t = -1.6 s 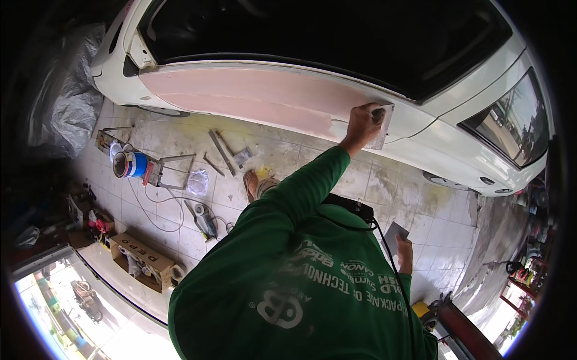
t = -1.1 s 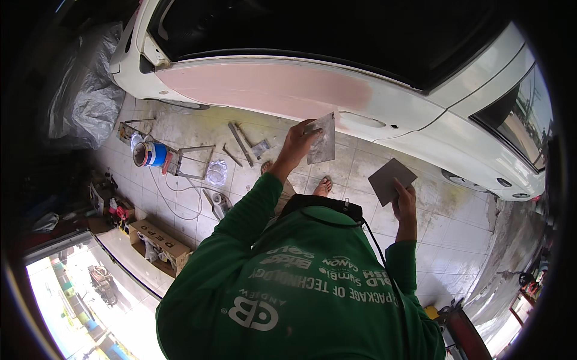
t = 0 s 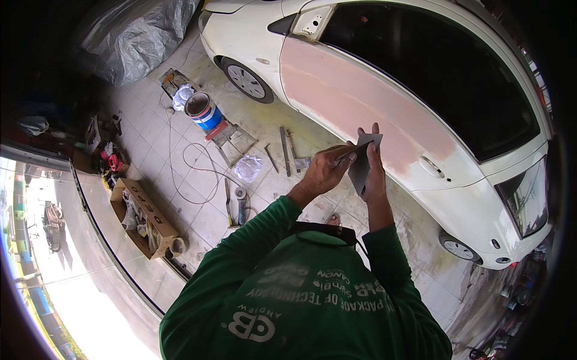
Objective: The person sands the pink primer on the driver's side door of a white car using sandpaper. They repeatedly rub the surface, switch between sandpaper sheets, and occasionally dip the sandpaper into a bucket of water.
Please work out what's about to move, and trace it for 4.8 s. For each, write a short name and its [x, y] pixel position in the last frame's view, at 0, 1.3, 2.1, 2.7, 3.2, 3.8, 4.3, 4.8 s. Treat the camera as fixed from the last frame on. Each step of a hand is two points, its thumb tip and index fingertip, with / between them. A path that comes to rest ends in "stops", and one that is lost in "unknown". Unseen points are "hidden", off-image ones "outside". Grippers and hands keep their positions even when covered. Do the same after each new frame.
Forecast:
flat gray metal spreader sheet: [355, 149] [366, 170] [323, 131] [333, 196] [313, 120] [320, 113] [326, 154] [318, 146]
flat gray metal spreader sheet: [363, 164] [356, 141] [348, 180] [367, 163] [355, 160] [363, 150] [363, 148] [348, 168]
left hand: [352, 158]/[354, 149] [359, 180]/[364, 168] [323, 130]/[324, 128] [340, 158]/[342, 155] [289, 120]/[314, 114] [320, 125]/[327, 116] [341, 164]/[343, 147] [299, 144]/[323, 134]
right hand: [376, 143]/[372, 127] [397, 134]/[352, 118] [359, 176]/[353, 166] [376, 166]/[366, 162] [366, 159]/[360, 151] [368, 152]/[364, 142] [362, 152]/[359, 146] [347, 176]/[348, 172]

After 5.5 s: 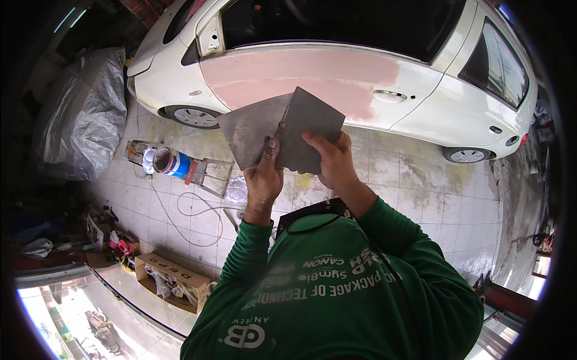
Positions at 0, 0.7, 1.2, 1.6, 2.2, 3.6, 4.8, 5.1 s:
flat gray metal spreader sheet: [254, 130] [330, 181] [306, 159] [327, 148] [328, 158] [389, 123] [249, 142] [218, 152]
flat gray metal spreader sheet: [307, 132] [304, 151] [355, 164] [394, 158] [394, 144] [417, 187] [327, 143] [258, 147]
left hand: [270, 144]/[266, 130] [295, 165]/[316, 157] [301, 162]/[301, 161] [322, 143]/[323, 137] [331, 152]/[325, 144] [387, 126]/[382, 123] [242, 134]/[242, 128] [213, 161]/[208, 147]
right hand: [307, 137]/[302, 132] [309, 149]/[304, 142] [362, 149]/[357, 154] [399, 154]/[396, 158] [401, 141]/[393, 142] [422, 186]/[417, 188] [334, 140]/[330, 136] [262, 147]/[260, 145]

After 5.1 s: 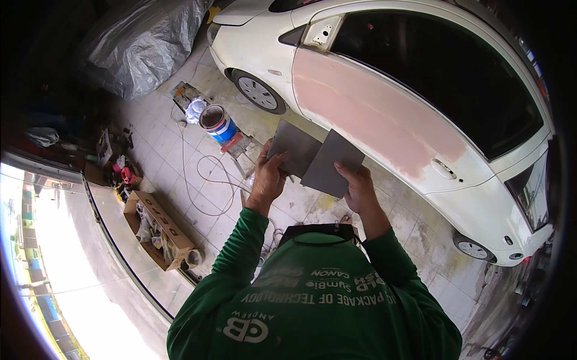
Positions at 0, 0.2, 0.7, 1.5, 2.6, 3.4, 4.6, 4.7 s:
flat gray metal spreader sheet: [294, 148] [290, 162] [324, 212] [290, 145] [294, 160] [274, 104] [296, 54] [296, 54]
flat gray metal spreader sheet: [333, 164] [320, 165] [319, 171] [331, 172] [367, 182] [377, 154] hidden hidden
left hand: [285, 154]/[285, 137] [294, 166]/[289, 148] [315, 181]/[319, 173] [290, 158]/[299, 148] [295, 168]/[299, 159] [274, 112]/[271, 100] [296, 61]/[296, 55] [296, 62]/[295, 56]
right hand: [337, 166]/[335, 162] [324, 160]/[321, 160] [322, 168]/[320, 168] [339, 171]/[333, 171] [371, 167]/[365, 168] [384, 150]/[378, 154] [388, 227]/[385, 234] [388, 228]/[385, 235]

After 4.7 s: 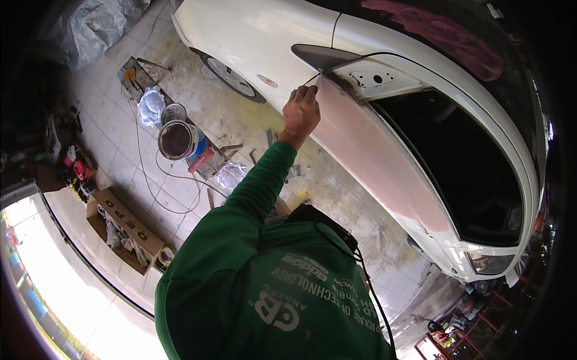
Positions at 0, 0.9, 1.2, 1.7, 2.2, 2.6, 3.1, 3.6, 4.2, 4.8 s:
flat gray metal spreader sheet: [316, 85] [302, 95] [283, 118] [281, 135] [269, 153] [294, 89] [300, 83] [286, 101] [278, 166] [328, 260]
flat gray metal spreader sheet: hidden hidden hidden [358, 204] [343, 177] [360, 211] [359, 226] [357, 230] [335, 193] [383, 245]
left hand: [314, 98]/[315, 87] [299, 111]/[299, 102] [282, 124]/[282, 121] [280, 121]/[286, 119] [266, 145]/[264, 133] [288, 94]/[289, 85] [294, 84]/[295, 75] [279, 105]/[282, 99] [278, 151]/[285, 142] [334, 256]/[338, 254]
right hand: [360, 272]/[356, 276] [359, 281]/[356, 284] [362, 284]/[360, 288] [364, 209]/[362, 205] [350, 179]/[345, 171] [369, 210]/[364, 210] [368, 226]/[363, 226] [366, 230]/[361, 230] [335, 205]/[341, 188] [384, 250]/[389, 242]

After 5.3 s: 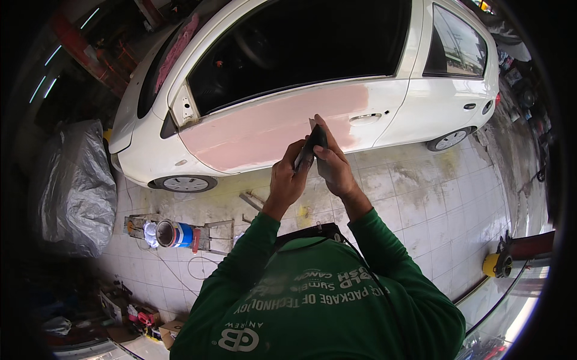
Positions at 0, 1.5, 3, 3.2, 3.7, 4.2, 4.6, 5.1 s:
flat gray metal spreader sheet: [304, 149] [231, 155] [368, 228] [373, 235] [375, 224] [375, 219] [370, 188] [371, 201]
flat gray metal spreader sheet: [316, 142] [245, 158] [372, 245] [380, 249] [382, 239] [379, 238] [382, 206] [381, 222]
left hand: [304, 157]/[302, 146] [242, 164]/[235, 160] [220, 132]/[219, 133] [219, 130]/[218, 130] [218, 130]/[219, 130] [223, 161]/[223, 164] [234, 236]/[233, 237] [201, 150]/[198, 148]
right hand: [324, 143]/[317, 121] [240, 151]/[232, 142] [372, 236]/[372, 243] [376, 244]/[377, 251] [381, 233]/[380, 243] [381, 225]/[380, 232] [381, 193]/[382, 201] [382, 208]/[381, 214]

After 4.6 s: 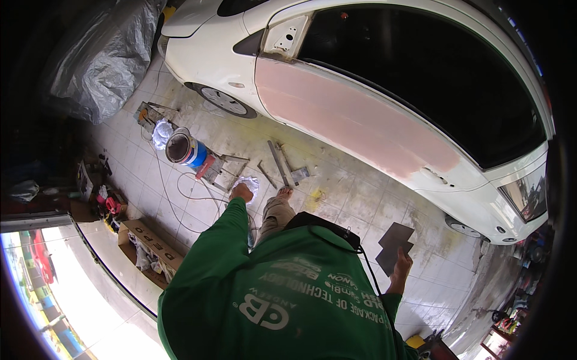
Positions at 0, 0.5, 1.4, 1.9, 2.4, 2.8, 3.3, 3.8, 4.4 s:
flat gray metal spreader sheet: [396, 236] [391, 249] [375, 264] [373, 264] [376, 252] [371, 258] [371, 266] [372, 266] [396, 227]
flat gray metal spreader sheet: [393, 257] [385, 272] [365, 286] [362, 286] [367, 274] [362, 281] [361, 287] [361, 287] [389, 254]
left hand: [249, 190]/[247, 189] [272, 90]/[270, 87] [278, 67]/[277, 66] [264, 76]/[262, 75] [281, 132]/[282, 129] [301, 95]/[300, 94] [305, 84]/[306, 85] [304, 82]/[306, 85] [264, 176]/[266, 171]
right hand: [401, 247]/[396, 252] [394, 262]/[389, 265] [374, 280]/[371, 279] [372, 279]/[368, 281] [378, 265]/[375, 266] [372, 272]/[369, 274] [372, 279]/[369, 280] [372, 280]/[368, 281] [399, 248]/[394, 249]

